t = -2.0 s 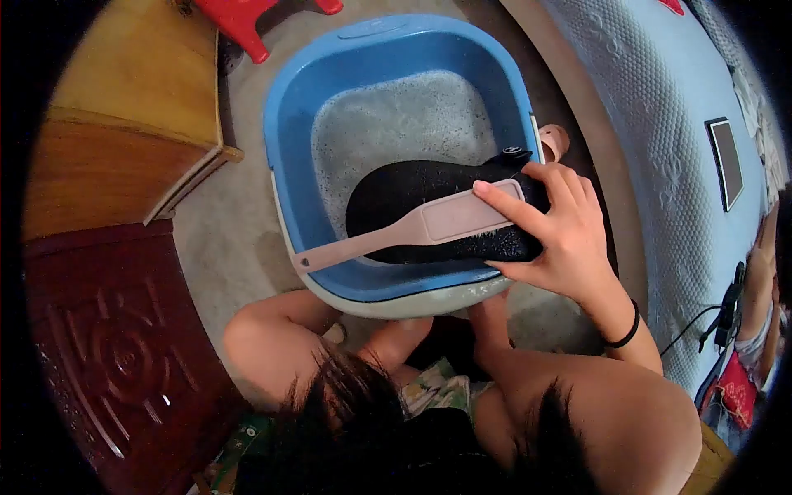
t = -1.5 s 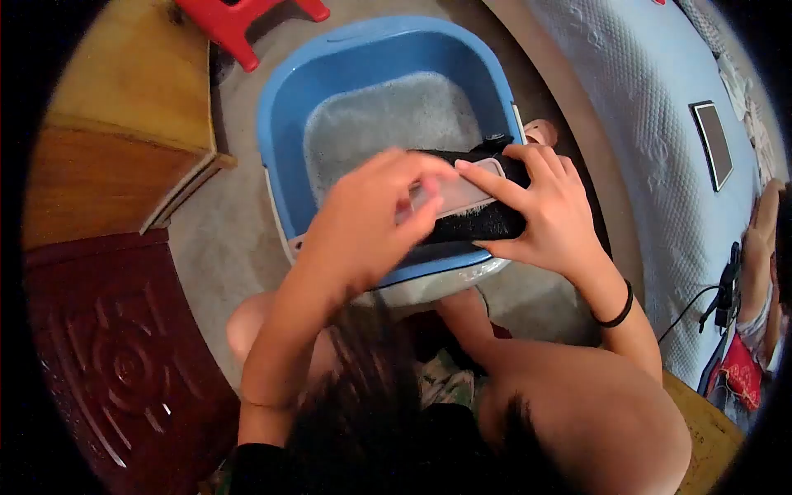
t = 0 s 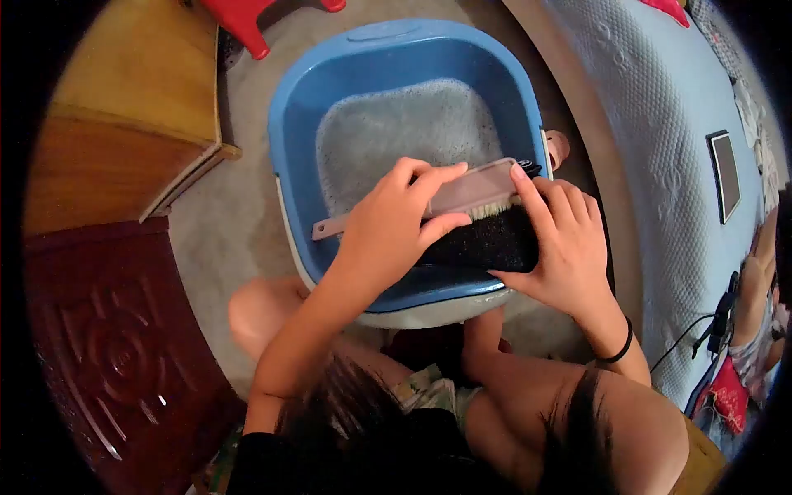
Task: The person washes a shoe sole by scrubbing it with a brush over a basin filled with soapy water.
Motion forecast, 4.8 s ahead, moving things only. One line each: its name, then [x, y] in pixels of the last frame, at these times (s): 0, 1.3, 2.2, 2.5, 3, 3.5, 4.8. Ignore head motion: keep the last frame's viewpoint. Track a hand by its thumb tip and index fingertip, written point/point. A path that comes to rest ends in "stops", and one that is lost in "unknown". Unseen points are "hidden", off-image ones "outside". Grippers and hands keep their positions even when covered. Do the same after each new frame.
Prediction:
black slipper: [476, 235] [469, 217] [462, 218] [455, 214] [450, 217] [407, 196] [378, 192]
pink long-handled scrub brush: [436, 198] [442, 174] [474, 266] [475, 263] [517, 247] [496, 210] [443, 241]
left hand: [459, 223]/[454, 169] [455, 201]/[440, 135] [431, 271]/[456, 167] [431, 267]/[449, 164] [439, 270]/[431, 165] [378, 244]/[369, 146] [353, 257]/[325, 188]
right hand: [504, 271]/[510, 167] [501, 266]/[505, 172] [489, 302]/[519, 199] [494, 243]/[521, 180] [510, 227]/[499, 167] [487, 233]/[471, 176] [436, 265]/[405, 213]

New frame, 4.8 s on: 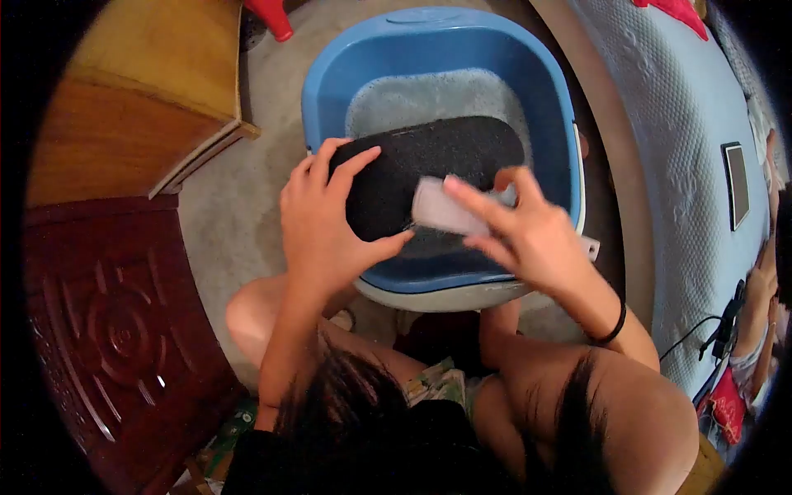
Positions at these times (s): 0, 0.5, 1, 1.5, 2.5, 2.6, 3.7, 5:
black slipper: [427, 163] [437, 179] [432, 172] [430, 172] [440, 178] [437, 180] [437, 166] [483, 184]
pink long-handled scrub brush: [489, 217] [516, 177] [522, 159] [495, 192] [508, 185] [486, 200] [522, 169] [513, 206]
left hand: [393, 229]/[374, 154] [406, 239]/[391, 148] [399, 235]/[371, 135] [401, 232]/[379, 142] [411, 238]/[393, 139] [412, 239]/[394, 138] [406, 233]/[365, 128] [434, 246]/[425, 140]
right hand: [479, 241]/[454, 185] [507, 194]/[500, 141] [510, 187]/[510, 128] [501, 226]/[480, 166] [506, 213]/[505, 153] [494, 236]/[481, 175] [527, 208]/[514, 150] [543, 242]/[522, 187]

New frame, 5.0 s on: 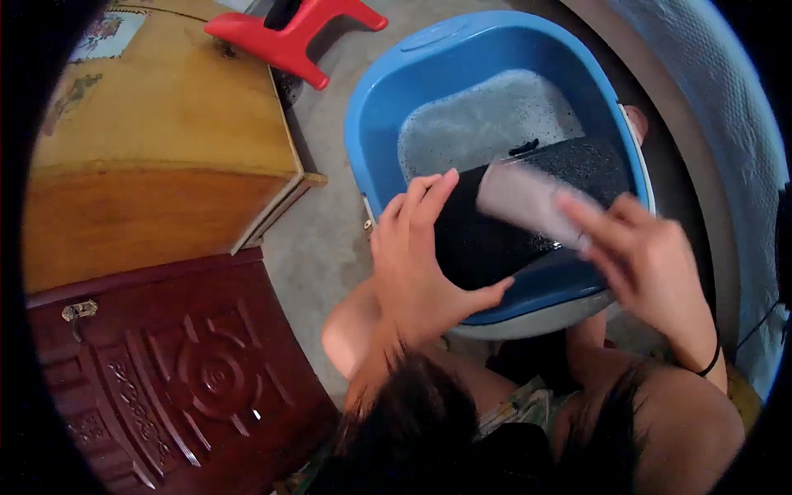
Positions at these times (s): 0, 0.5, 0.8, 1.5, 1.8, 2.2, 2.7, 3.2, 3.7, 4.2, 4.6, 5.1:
black slipper: [526, 204] [560, 230] [557, 224] [485, 189] [456, 142] [464, 175] [507, 208] [505, 223] [502, 225] [493, 221] [491, 227] [500, 215]
pink long-handled scrub brush: [564, 220] [632, 197] [618, 186] [530, 173] [511, 100] [519, 130] [523, 252] [558, 206] [552, 210] [524, 228] [545, 211] [521, 254]
left hand: [491, 277]/[450, 175] [532, 302]/[486, 194] [526, 302]/[478, 192] [469, 262]/[388, 171] [449, 215]/[365, 133] [453, 247]/[377, 159] [474, 295]/[415, 195] [480, 288]/[436, 192] [480, 286]/[422, 185] [468, 259]/[386, 189] [435, 266]/[364, 195] [420, 283]/[363, 203]
right hand: [605, 252]/[567, 199] [649, 241]/[630, 181] [631, 237]/[612, 174] [551, 211]/[519, 163] [527, 127]/[500, 87] [542, 166]/[516, 112] [566, 286]/[519, 243] [583, 244]/[554, 193] [577, 246]/[543, 203] [558, 261]/[515, 222] [569, 237]/[534, 193] [559, 283]/[509, 249]

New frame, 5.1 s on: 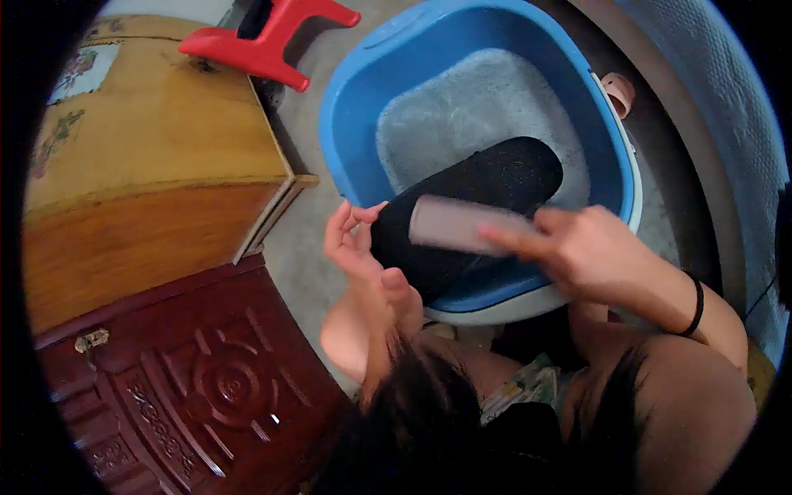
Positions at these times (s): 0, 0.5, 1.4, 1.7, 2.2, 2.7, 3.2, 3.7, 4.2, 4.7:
black slipper: [470, 196] [466, 204] [456, 214] [460, 212] [460, 211] [465, 201] [465, 210] [467, 208] [470, 197] [470, 201]
pink long-handled scrub brush: [501, 233] [496, 245] [528, 191] [519, 197] [505, 229] [502, 245] [511, 213] [533, 197] [512, 239] [505, 249]
left hand: [392, 272]/[338, 200] [393, 278]/[326, 207] [391, 279]/[331, 206] [398, 275]/[329, 204] [403, 275]/[335, 205] [413, 269]/[337, 205] [420, 259]/[351, 200] [440, 249]/[369, 196] [438, 243]/[375, 195] [442, 244]/[376, 196]
right hand: [545, 258]/[488, 229] [542, 263]/[482, 236] [558, 225]/[514, 178] [551, 245]/[494, 194] [547, 266]/[498, 203] [557, 269]/[495, 225] [554, 239]/[515, 193] [545, 236]/[529, 181] [541, 267]/[503, 219] [536, 273]/[499, 229]

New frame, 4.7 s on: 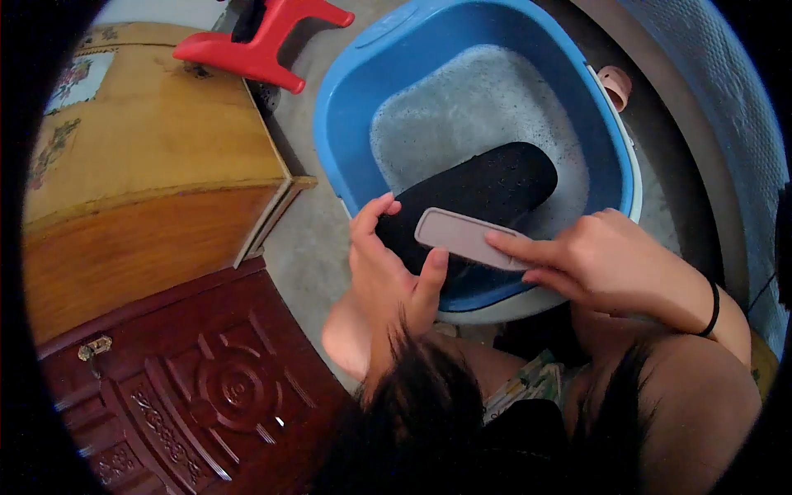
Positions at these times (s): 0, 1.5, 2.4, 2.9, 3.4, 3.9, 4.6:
pink long-handled scrub brush: [505, 247] [526, 201] [522, 207] [502, 250] [519, 201] [524, 199] [509, 220]
left hand: [441, 244]/[374, 197] [452, 242]/[399, 193] [454, 242]/[404, 192] [455, 242]/[405, 191] [457, 242]/[409, 191] [458, 240]/[413, 191] [458, 241]/[416, 188]
right hand: [537, 271]/[498, 227] [547, 233]/[520, 182] [545, 243]/[512, 195] [534, 272]/[498, 232] [542, 234]/[511, 190] [542, 236]/[514, 187] [539, 249]/[505, 207]

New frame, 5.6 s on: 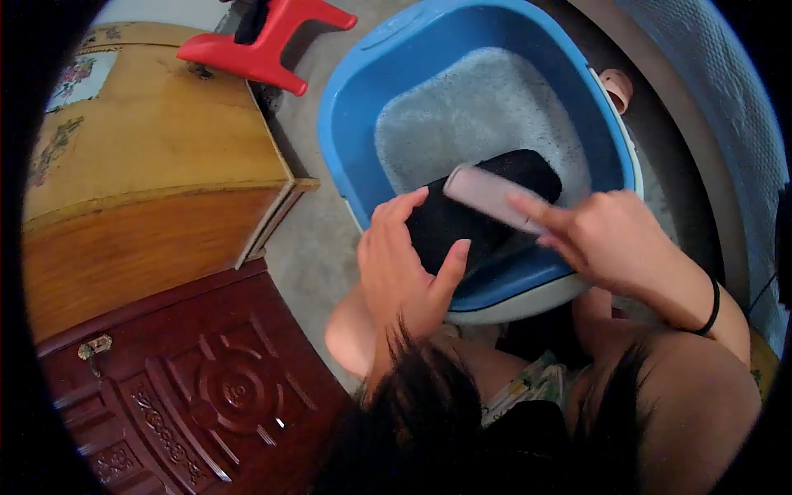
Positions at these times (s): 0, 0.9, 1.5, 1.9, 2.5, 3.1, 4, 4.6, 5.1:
pink long-handled scrub brush: [526, 210] [511, 230] [523, 200] [524, 197] [518, 230] [535, 195] [524, 215] [542, 194] [538, 202]
right hand: [545, 245]/[520, 202] [543, 264]/[504, 219] [547, 230]/[514, 182] [546, 233]/[515, 187] [546, 255]/[511, 215] [556, 233]/[533, 192] [555, 261]/[524, 209] [567, 232]/[544, 187] [567, 235]/[537, 194]

